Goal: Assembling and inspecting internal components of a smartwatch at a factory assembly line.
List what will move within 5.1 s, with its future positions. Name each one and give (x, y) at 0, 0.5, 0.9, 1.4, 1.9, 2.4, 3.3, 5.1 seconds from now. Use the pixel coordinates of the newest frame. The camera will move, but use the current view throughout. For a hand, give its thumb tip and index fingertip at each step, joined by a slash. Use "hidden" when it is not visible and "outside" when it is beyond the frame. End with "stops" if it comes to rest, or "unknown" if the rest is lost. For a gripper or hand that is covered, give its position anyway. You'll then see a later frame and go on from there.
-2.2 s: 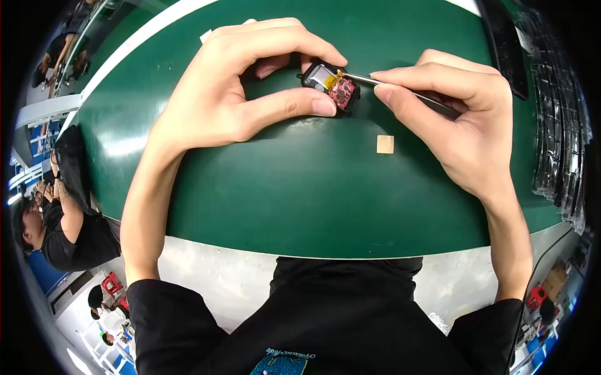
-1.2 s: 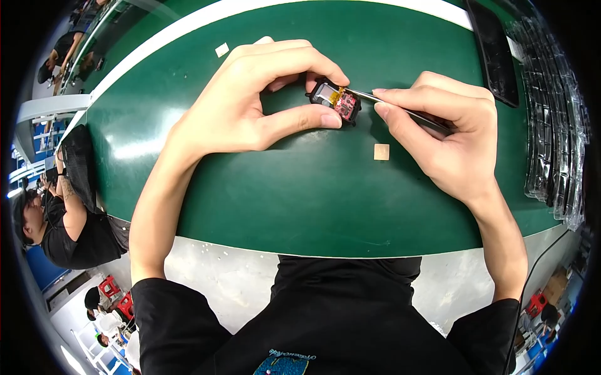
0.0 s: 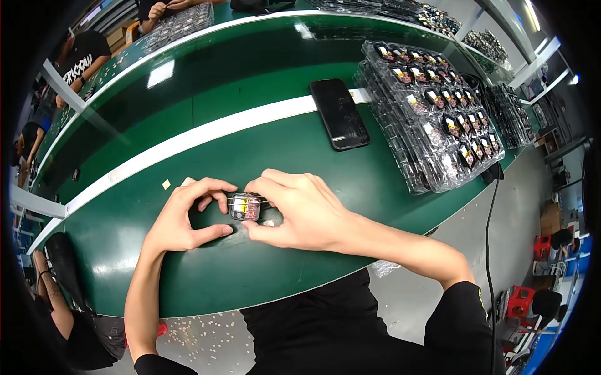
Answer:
metal tweezers: (255, 202) (440, 87) hidden hidden hidden (277, 154) (272, 195) (268, 197)
open black smartwatch case: (245, 207) (425, 100) hidden hidden hidden hidden hidden hidden
open black smartwatch case: (76, 174) (76, 174) (76, 174) (86, 161) (99, 146) (239, 205) stops
left hand: (228, 236)/(234, 195) (233, 234)/(237, 204) (235, 209)/(204, 214) (102, 153)/(91, 150) (110, 145)/(103, 135) (245, 222)/(252, 179) (238, 227)/(239, 192) (232, 226)/(233, 192)
right hand: (254, 223)/(251, 192) (425, 101)/(440, 106) (373, 109)/(413, 138) (306, 148)/(320, 170) (295, 152)/(324, 164) (275, 157)/(276, 154) (273, 196)/(265, 192) (270, 196)/(256, 189)

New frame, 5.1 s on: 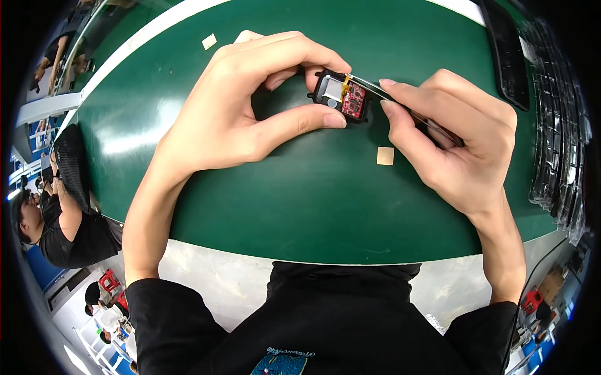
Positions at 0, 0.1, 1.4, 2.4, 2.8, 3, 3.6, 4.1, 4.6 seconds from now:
metal tweezers: (402, 106) (403, 105) (403, 114) (382, 101) (400, 97) (484, 135) hidden hidden (432, 81)
open black smartwatch case: (341, 96) (340, 96) (341, 107) (350, 110) (382, 111) (445, 133) (585, 167) stops
open black smartwatch case: hidden hidden hidden (81, 55) (81, 55) (81, 55) (129, 44) (382, 97) (395, 118)
left hand: (317, 128)/(340, 73) (316, 127)/(341, 73) (322, 131)/(346, 92) (324, 140)/(366, 65) (326, 116)/(361, 57) (217, 19)/outside (116, 37)/(110, 34) (327, 104)/(364, 46) (351, 131)/(366, 77)
right hand: (401, 104)/(389, 85) (399, 103)/(388, 86) (399, 115)/(387, 100) (364, 136)/(372, 86) (384, 138)/(403, 93) (445, 165)/(490, 118) unknown

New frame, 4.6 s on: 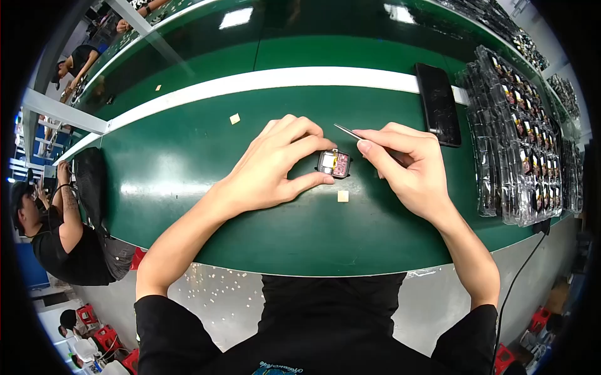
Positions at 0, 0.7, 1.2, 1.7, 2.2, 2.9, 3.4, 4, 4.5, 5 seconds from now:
metal tweezers: (370, 143) (363, 160) (363, 159) (363, 159) (365, 161) (360, 163) (359, 144) (333, 156) (548, 193) (451, 257)
open black smartwatch case: (333, 164) (323, 155) (324, 154) (326, 153) (324, 156) (321, 160) (322, 158) (317, 163) (532, 199) (510, 183)
left hand: (323, 183)/(331, 146) (313, 180)/(327, 144) (313, 176)/(326, 141) (314, 174)/(326, 142) unknown
right hand: (364, 149)/(357, 136) (360, 161)/(354, 155) (360, 161)/(356, 155) (360, 159)/(351, 146) (358, 161)/(350, 151) (357, 166)/(350, 155) (358, 149)/(355, 141) (327, 180)/(337, 153) (525, 186)/(538, 184) (511, 249)/(500, 269)

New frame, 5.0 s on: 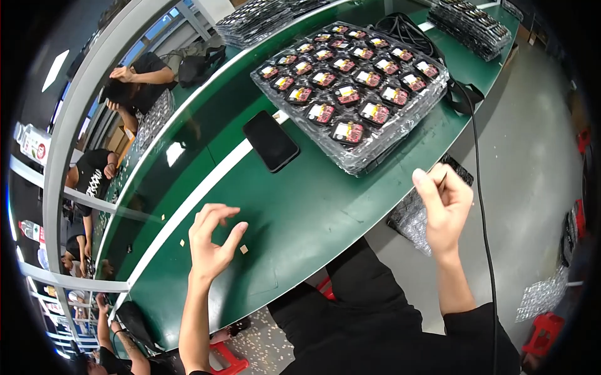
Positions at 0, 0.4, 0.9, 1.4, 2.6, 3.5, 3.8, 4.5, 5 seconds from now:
metal tweezers: (413, 215) (421, 243) hidden hidden hidden hidden hidden hidden hidden
clear plastic tray: (411, 221) (411, 221) (432, 217) (423, 217) (424, 215) (425, 218) (431, 227) (425, 229) (430, 233)
left hand: (244, 227)/(236, 212) (370, 140)/(373, 113) (350, 127)/(355, 109) (355, 138)/(365, 118) (357, 156)/(365, 123) (356, 134)/(358, 107) (360, 132)/(359, 107) (349, 147)/(387, 91) (354, 145)/(386, 89)
right hand: (415, 171)/(426, 195) (415, 238)/(417, 250) (427, 253)/(433, 259) (412, 246)/(417, 254) (405, 243)/(404, 247) (413, 248)/(410, 251) (418, 259)/(413, 262) (408, 259)/(404, 262) (411, 263)/(407, 266)

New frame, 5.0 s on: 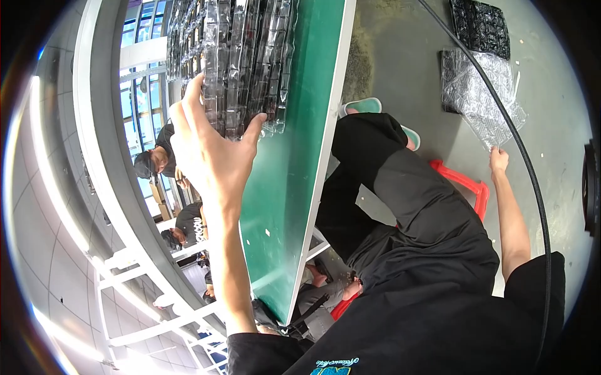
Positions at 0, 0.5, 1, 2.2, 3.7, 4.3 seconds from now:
clear plastic tray: (488, 103) (486, 103) (490, 105) (558, 103) (172, 33) (200, 33)
left hand: (255, 117)/(200, 75) (237, 121)/(199, 76) (240, 123)/(204, 77) (235, 120)/(214, 97) (191, 135)/(161, 119) (179, 131)/(162, 128)
right hand: (493, 145)/(491, 150) (490, 143)/(488, 149) (492, 145)/(490, 151) (566, 131)/(561, 135) unknown

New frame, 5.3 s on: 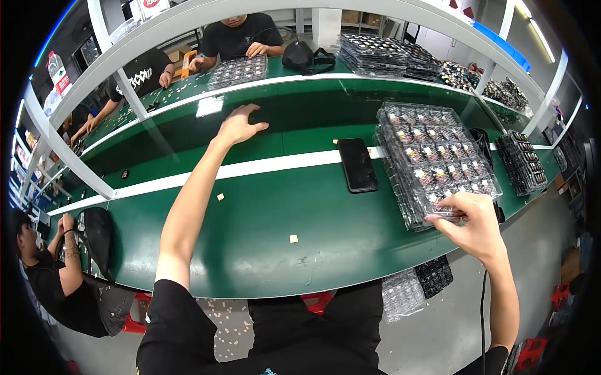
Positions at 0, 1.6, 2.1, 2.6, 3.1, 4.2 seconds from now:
metal tweezers: hidden (309, 199) (306, 212) (308, 211) (303, 210) (306, 214)
clear plastic tray: (439, 155) (428, 160) stops
left hand: (265, 126)/(257, 107) (282, 229)/(283, 201) (280, 232)/(284, 205) (280, 230)/(281, 204) (277, 231)/(280, 204) (277, 232)/(281, 211)
right hand: (431, 220)/(445, 210) (306, 201)/(302, 196) (305, 213)/(302, 209) (306, 213)/(301, 205) (304, 211)/(299, 205) (304, 216)/(299, 211)

